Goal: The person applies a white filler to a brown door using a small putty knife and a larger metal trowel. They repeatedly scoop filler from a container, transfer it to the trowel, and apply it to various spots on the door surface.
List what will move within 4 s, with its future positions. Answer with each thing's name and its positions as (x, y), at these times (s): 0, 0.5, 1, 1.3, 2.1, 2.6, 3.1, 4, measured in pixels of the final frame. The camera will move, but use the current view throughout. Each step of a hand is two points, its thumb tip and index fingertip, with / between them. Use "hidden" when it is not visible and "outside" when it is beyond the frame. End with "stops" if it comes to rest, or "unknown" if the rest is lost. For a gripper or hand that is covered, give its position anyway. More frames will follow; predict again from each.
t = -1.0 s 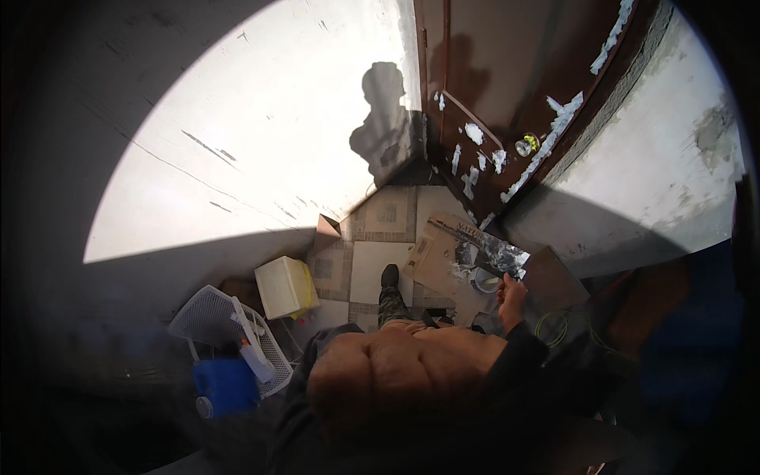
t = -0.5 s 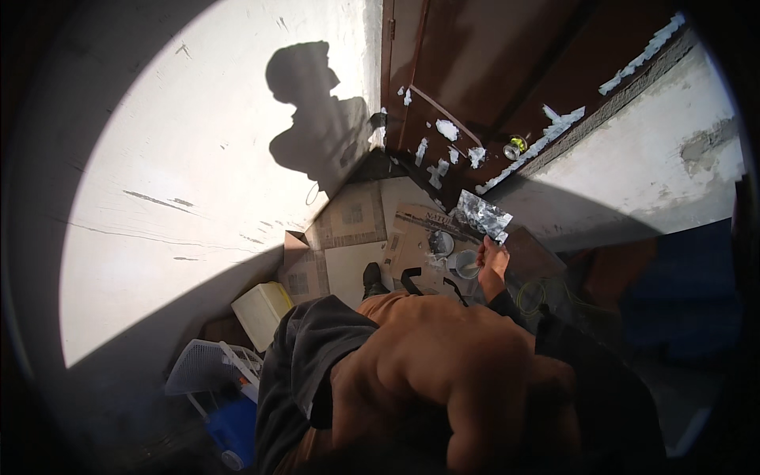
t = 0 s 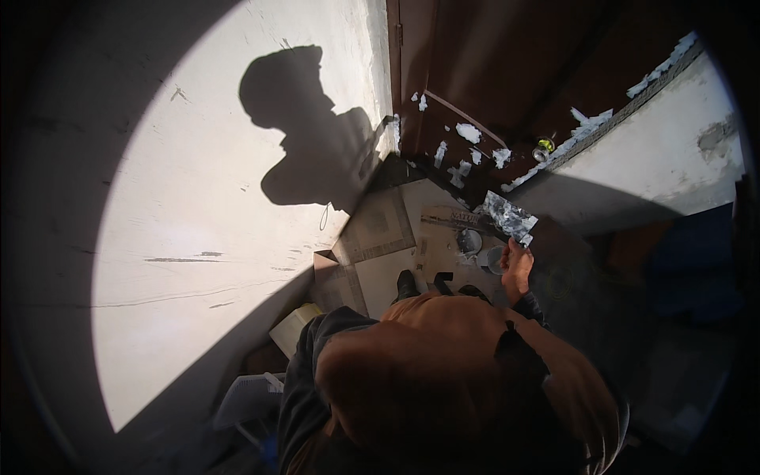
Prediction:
large metal trowel smeared with filler: (507, 215) (513, 206) (495, 216) (470, 204) (461, 186) (460, 253) (451, 237) (495, 204)
small putty knife: (524, 240) (527, 231) (510, 238) (493, 223) (474, 223) (505, 263) (496, 267) (458, 338)
right hand: (512, 238)/(512, 248) (516, 229)/(513, 239) (504, 237)/(502, 246) (484, 224)/(481, 234) (466, 220)/(461, 228) (500, 269)/(505, 266) (496, 270)/(500, 270) (453, 337)/(456, 341)

